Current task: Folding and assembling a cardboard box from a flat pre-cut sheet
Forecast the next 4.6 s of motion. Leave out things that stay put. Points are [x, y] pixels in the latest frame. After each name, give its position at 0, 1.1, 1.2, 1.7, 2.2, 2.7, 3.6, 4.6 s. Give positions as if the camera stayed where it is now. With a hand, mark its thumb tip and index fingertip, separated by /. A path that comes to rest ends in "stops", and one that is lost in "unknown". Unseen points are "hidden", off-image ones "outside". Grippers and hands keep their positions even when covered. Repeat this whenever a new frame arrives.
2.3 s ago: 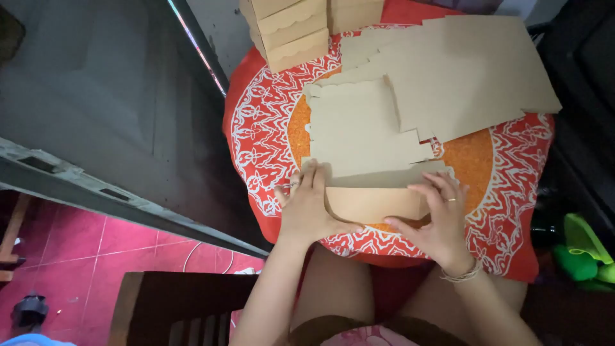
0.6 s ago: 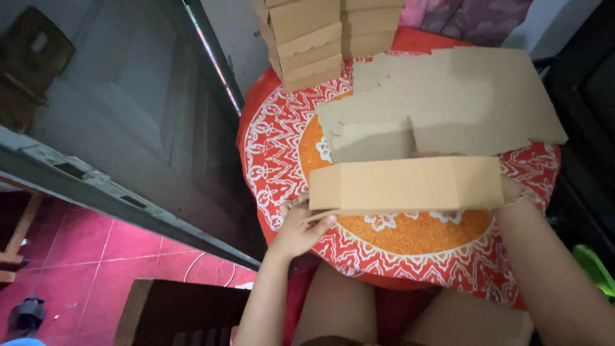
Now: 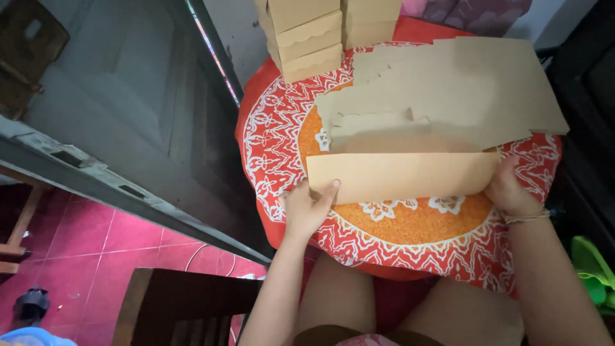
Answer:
pre-cut brown cardboard box blank: [396, 170] [384, 161] stops
left hand: [344, 183]/[325, 190] [396, 230]/[390, 197] [395, 229]/[389, 196] [359, 225]/[348, 199] [393, 223]/[393, 199] [361, 221]/[354, 197] [362, 216]/[361, 199] [342, 217]/[318, 185]
right hand: [518, 143]/[466, 140] [392, 206]/[391, 202] [392, 206]/[391, 202] [420, 206]/[418, 201] [394, 210]/[393, 210] [420, 204]/[419, 202] [422, 205]/[420, 200] [437, 193]/[464, 162]

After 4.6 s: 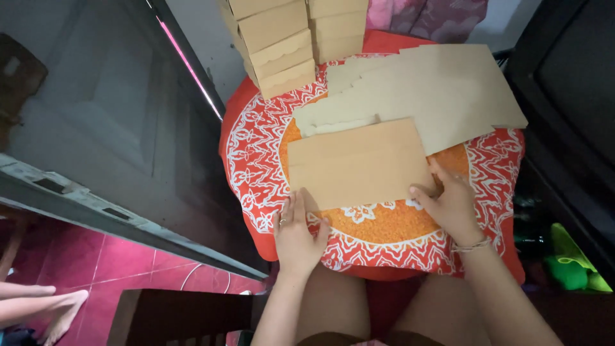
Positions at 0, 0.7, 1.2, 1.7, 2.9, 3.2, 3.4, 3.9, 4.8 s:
pre-cut brown cardboard box blank: [359, 165] [366, 203] [368, 205] [367, 186] [380, 236] [390, 252] [382, 257] [371, 259] [372, 252]
left hand: [325, 222]/[299, 193] [303, 221]/[302, 211] [349, 230]/[342, 177] [365, 241]/[351, 161] [402, 247]/[375, 254] [372, 269]/[344, 275] [353, 256]/[328, 262] [350, 258]/[343, 272] [322, 255]/[322, 266]
right hand: [412, 192]/[434, 161] [442, 208]/[436, 225] [427, 184]/[434, 157] [418, 201]/[405, 185] [400, 239]/[400, 249] [441, 243]/[431, 252] [426, 243]/[419, 253] [416, 253]/[408, 260] [428, 241]/[413, 254]

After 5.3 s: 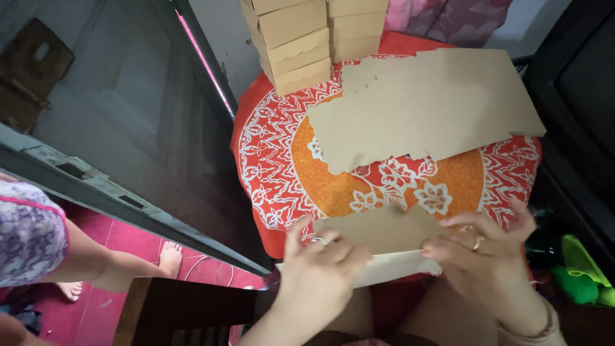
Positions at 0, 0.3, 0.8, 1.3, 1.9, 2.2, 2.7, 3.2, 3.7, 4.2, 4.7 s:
pre-cut brown cardboard box blank: [392, 250] [383, 246] [385, 241] [383, 221] [381, 230] [380, 251] [368, 245] [385, 197] [398, 199] [379, 169] [325, 125]
left hand: [345, 259]/[361, 259] [330, 246]/[326, 245] [345, 250]/[354, 253] [324, 228]/[308, 214] [312, 223]/[309, 226] [293, 227]/[291, 229] [294, 236]/[281, 229] [293, 198]/[287, 189] [304, 235]/[288, 253] [298, 222]/[296, 211] [348, 202]/[362, 174]
right hand: [444, 237]/[426, 259] [439, 239]/[424, 248] [431, 234]/[422, 247] [455, 217]/[451, 226] [454, 241]/[444, 223] [445, 246]/[417, 212] [387, 219]/[378, 191] [478, 157]/[543, 136] [490, 163]/[510, 153] [467, 150]/[484, 134] [456, 168]/[465, 144]

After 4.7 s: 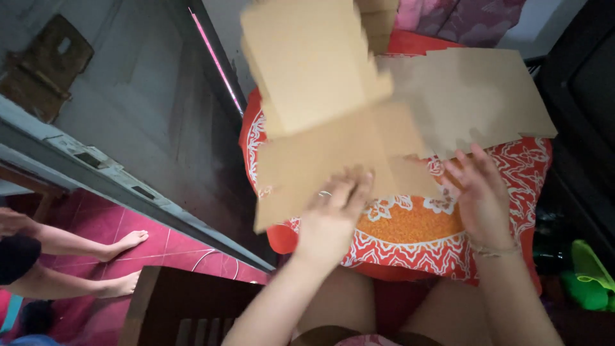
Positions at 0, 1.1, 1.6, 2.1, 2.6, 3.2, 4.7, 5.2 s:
pre-cut brown cardboard box blank: [332, 125] [362, 203] [363, 203] [380, 221] [379, 230] [375, 227] [387, 216] [386, 249]
left hand: [353, 201]/[368, 174] [396, 286]/[381, 274] [340, 203]/[301, 160] [317, 199]/[336, 196] [369, 232]/[369, 190] [343, 295]/[360, 252] [349, 199]/[345, 182] [333, 194]/[344, 191]
right hand: [463, 170]/[472, 146] [417, 212]/[414, 184] [385, 190]/[408, 148] [419, 185]/[407, 187] [380, 214]/[374, 190] [429, 309]/[408, 224] [435, 148]/[454, 114] [412, 200]/[407, 186]

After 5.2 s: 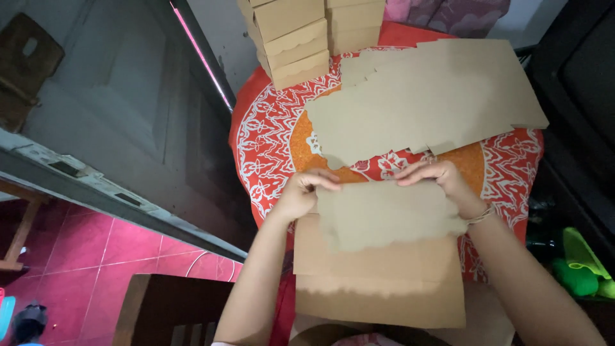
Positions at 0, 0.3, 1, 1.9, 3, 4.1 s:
pre-cut brown cardboard box blank: [382, 245] [378, 245] [385, 246] [389, 271] [388, 267] [398, 265]
left hand: [327, 190]/[338, 187] [359, 182]/[361, 174] [378, 209]/[370, 219] [392, 252]/[368, 256] [323, 243]/[338, 246] [323, 261]/[338, 222]
right hand: [408, 195]/[402, 180] [399, 199]/[394, 190] [397, 219]/[391, 211] [413, 254]/[419, 248] [437, 237]/[447, 240] [461, 217]/[459, 221]

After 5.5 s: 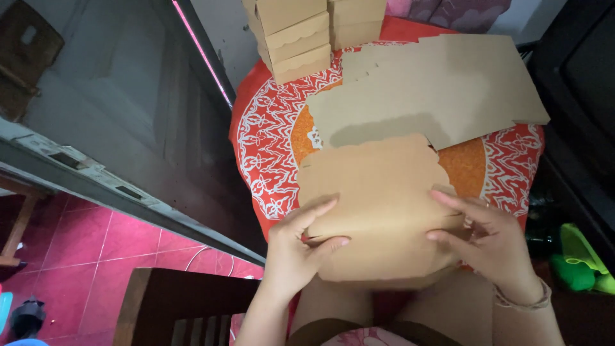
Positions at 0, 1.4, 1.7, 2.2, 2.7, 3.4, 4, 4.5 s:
pre-cut brown cardboard box blank: [380, 211] [391, 269] [400, 286] [393, 256] [398, 251] [403, 223] [385, 172] [380, 172]
left hand: [346, 240]/[335, 199] [348, 242]/[338, 251] [400, 264]/[393, 274] [355, 239]/[355, 234] [356, 222]/[351, 230] [370, 194]/[360, 194] [345, 114]/[333, 107] [340, 130]/[322, 118]
right hand: [430, 236]/[437, 193] [441, 247]/[439, 243] [419, 262]/[410, 272] [431, 235]/[428, 235] [431, 224]/[436, 223] [455, 187]/[454, 181] [426, 109]/[430, 107] [426, 124]/[455, 73]

